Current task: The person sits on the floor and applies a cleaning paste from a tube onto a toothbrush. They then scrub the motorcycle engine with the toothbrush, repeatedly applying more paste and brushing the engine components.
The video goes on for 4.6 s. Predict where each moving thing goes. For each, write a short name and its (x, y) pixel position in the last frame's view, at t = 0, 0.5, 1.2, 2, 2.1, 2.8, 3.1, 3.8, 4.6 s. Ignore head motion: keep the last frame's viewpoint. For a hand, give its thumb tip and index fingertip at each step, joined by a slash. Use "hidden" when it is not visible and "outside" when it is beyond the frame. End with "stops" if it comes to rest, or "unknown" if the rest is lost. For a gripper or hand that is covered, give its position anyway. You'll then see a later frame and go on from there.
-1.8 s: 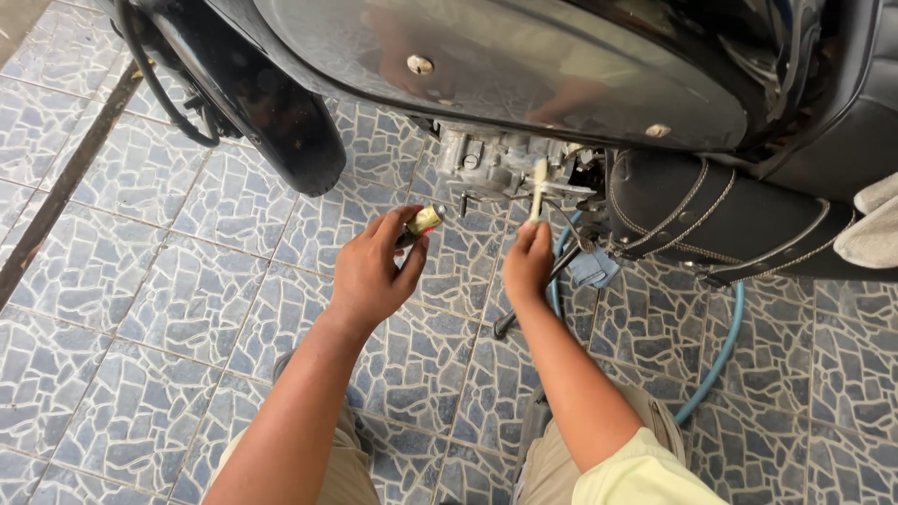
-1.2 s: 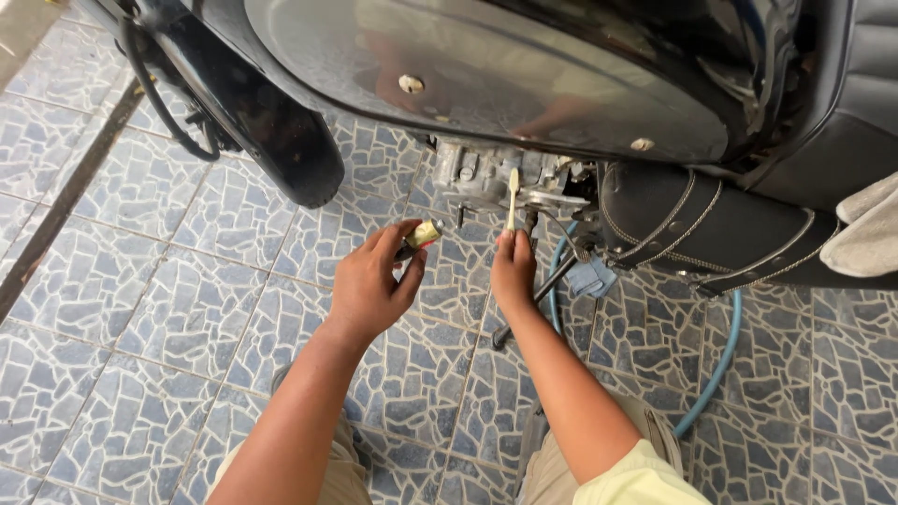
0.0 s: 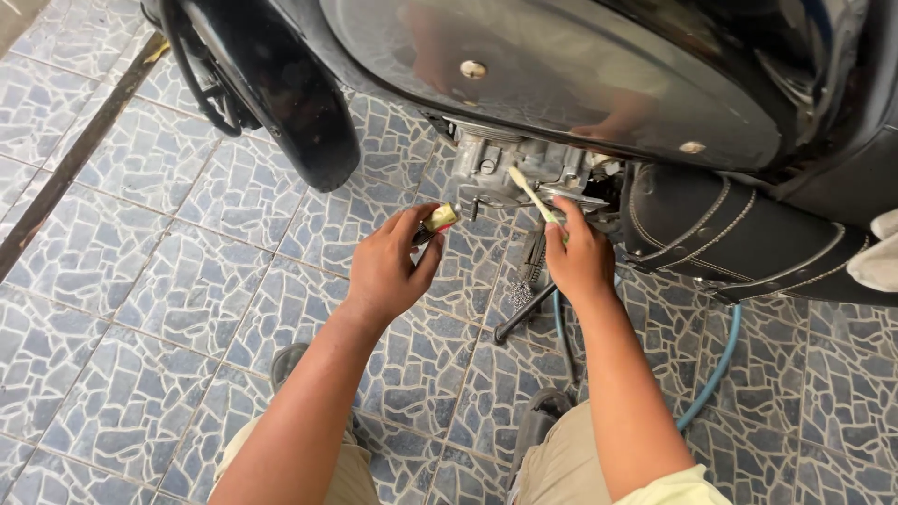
pale yellow and green toothbrush: (536, 201) (519, 189) (525, 182) (522, 184) (521, 187) (554, 190) (559, 195) (564, 190) (566, 197)
right hand: (553, 227)/(555, 201) (530, 224)/(523, 207) (537, 217)/(532, 202) (531, 215)/(527, 200) (531, 218)/(527, 202) (562, 222)/(559, 208) (558, 220)/(557, 207) (568, 218)/(565, 206) (568, 217)/(563, 215)

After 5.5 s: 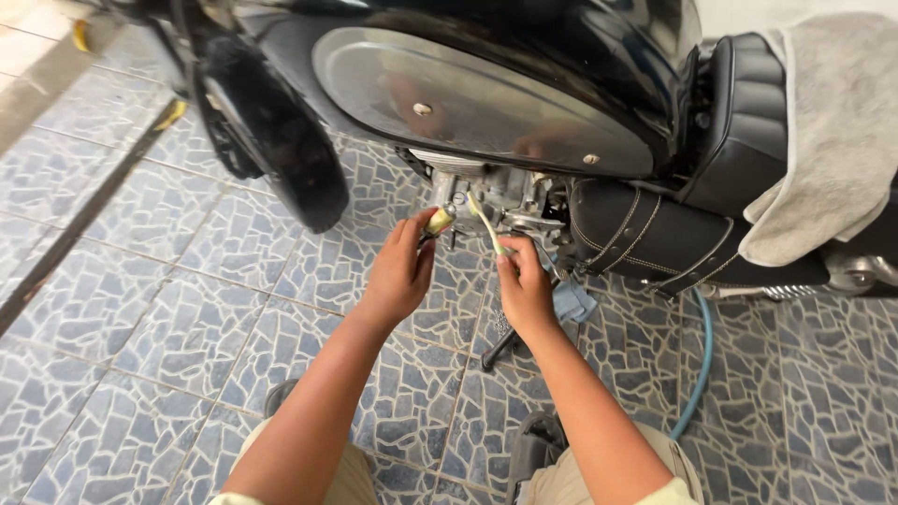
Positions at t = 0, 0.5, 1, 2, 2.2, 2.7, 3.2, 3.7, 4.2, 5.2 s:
yellow tube of cleaning paste: (438, 222) (468, 225) (437, 225) (477, 259) (478, 260) (479, 259) (480, 259) (472, 256) (412, 255) (412, 232)
pale yellow and green toothbrush: (492, 234) (606, 211) (662, 231) (560, 258) (562, 258) (562, 258) (561, 260) (558, 261) (544, 242) (468, 229)
left hand: (432, 247)/(437, 212) (475, 246)/(477, 206) (447, 265)/(447, 234) (486, 276)/(474, 268) (488, 277)/(475, 271) (488, 275)/(475, 268) (487, 276)/(473, 267) (481, 271)/(465, 262) (414, 270)/(402, 266) (414, 242)/(413, 248)
right hand: (503, 259)/(500, 246) (612, 255)/(612, 230) (670, 274)/(674, 249) (582, 289)/(570, 276) (582, 290)/(570, 276) (583, 289)/(571, 276) (584, 289)/(570, 277) (583, 288)/(569, 278) (565, 267)/(556, 251) (466, 259)/(467, 245)

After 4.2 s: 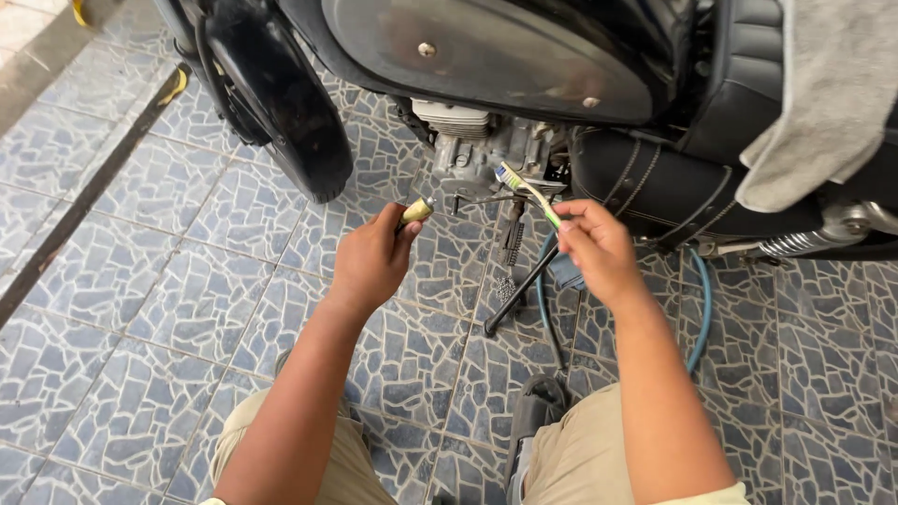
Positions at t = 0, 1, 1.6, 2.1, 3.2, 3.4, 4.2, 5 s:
yellow tube of cleaning paste: (415, 212) (415, 192) (399, 184) stops
pale yellow and green toothbrush: (542, 201) (469, 196) (472, 198) (477, 195) (482, 180) (480, 192) (464, 206) (472, 208)
left hand: (418, 226)/(406, 223) (417, 200)/(416, 208) (403, 193)/(401, 198) (403, 192)/(400, 190) (406, 200)/(399, 195) stops
right hand: (562, 224)/(553, 209) (467, 225)/(467, 212) (470, 227)/(472, 215) (480, 230)/(480, 209) (489, 215)/(486, 196) (488, 226)/(485, 209) (464, 233)/(465, 222) (484, 232)/(481, 228)

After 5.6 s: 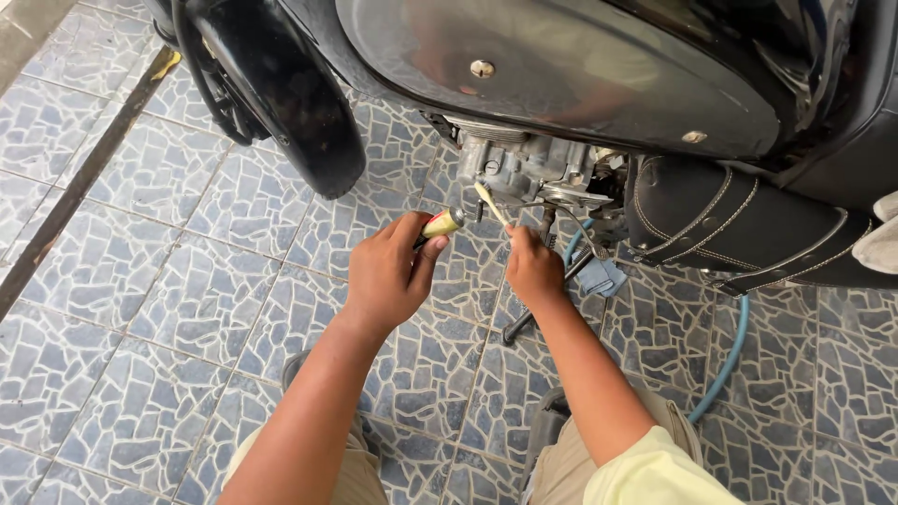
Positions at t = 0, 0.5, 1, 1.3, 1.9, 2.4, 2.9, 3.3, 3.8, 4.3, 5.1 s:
yellow tube of cleaning paste: (441, 224) (441, 222) (445, 223) (448, 227) (450, 230) (456, 236) (472, 266) (460, 226) (445, 221) (466, 222) (452, 225)
pale yellow and green toothbrush: (498, 215) (503, 217) (517, 210) (524, 206) (508, 211) (515, 218) (601, 271) (549, 220) (537, 219) (531, 222) (523, 199)
left hand: (443, 237)/(434, 226) (445, 235)/(435, 226) (449, 239)/(439, 228) (453, 244)/(441, 231) (454, 245)/(443, 234) (461, 252)/(451, 240) (478, 286)/(469, 270) (469, 246)/(463, 230) (453, 236)/(449, 227) (466, 238)/(457, 227) (457, 236)/(446, 232)
right hand: (517, 242)/(512, 236) (519, 244)/(515, 239) (529, 242)/(525, 231) (540, 233)/(536, 227) (523, 243)/(517, 231) (525, 246)/(527, 229) (625, 298)/(624, 303) (569, 241)/(565, 251) (561, 238)/(558, 233) (546, 242)/(549, 230) (542, 227)/(533, 213)

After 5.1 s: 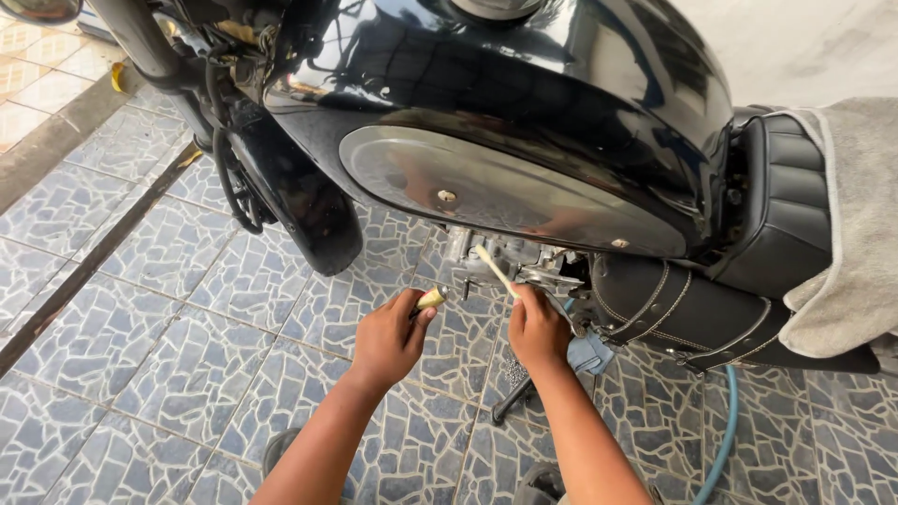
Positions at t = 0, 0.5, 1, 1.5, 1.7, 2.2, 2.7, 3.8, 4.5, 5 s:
pale yellow and green toothbrush: (501, 275) (494, 266) (490, 273) (500, 276) (498, 259) (495, 257) (501, 261) (490, 261) (498, 256) (499, 256)
right hand: (519, 300)/(510, 288) (501, 293)/(498, 278) (499, 309)/(496, 294) (522, 310)/(512, 292) (520, 294)/(511, 277) (516, 289)/(508, 275) (522, 293)/(514, 280) (509, 296)/(503, 283) (520, 288)/(512, 275) (520, 286)/(513, 273)

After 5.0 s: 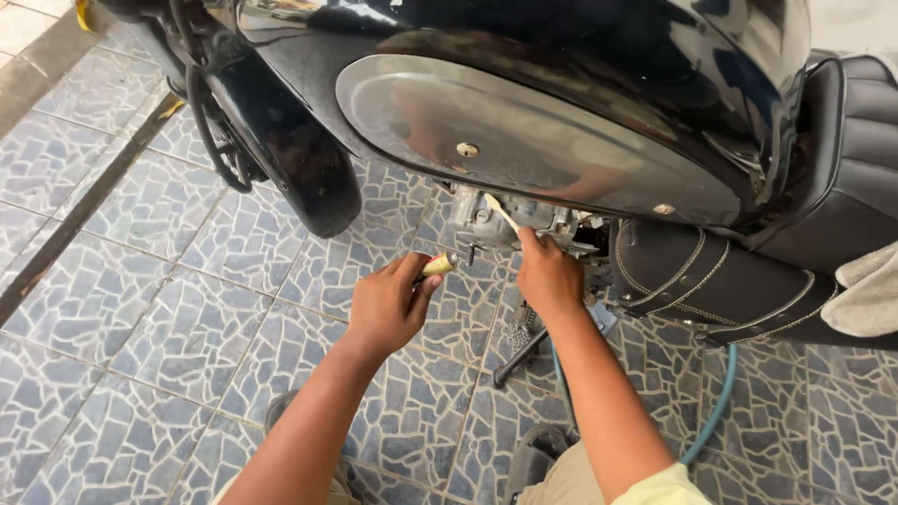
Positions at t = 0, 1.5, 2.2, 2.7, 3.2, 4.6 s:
pale yellow and green toothbrush: (508, 219) (487, 222) (491, 216) (489, 215) (487, 224) (489, 224)
right hand: (529, 251)/(522, 237) (508, 243)/(500, 236) (512, 241)/(507, 231) (510, 243)/(504, 235) stops

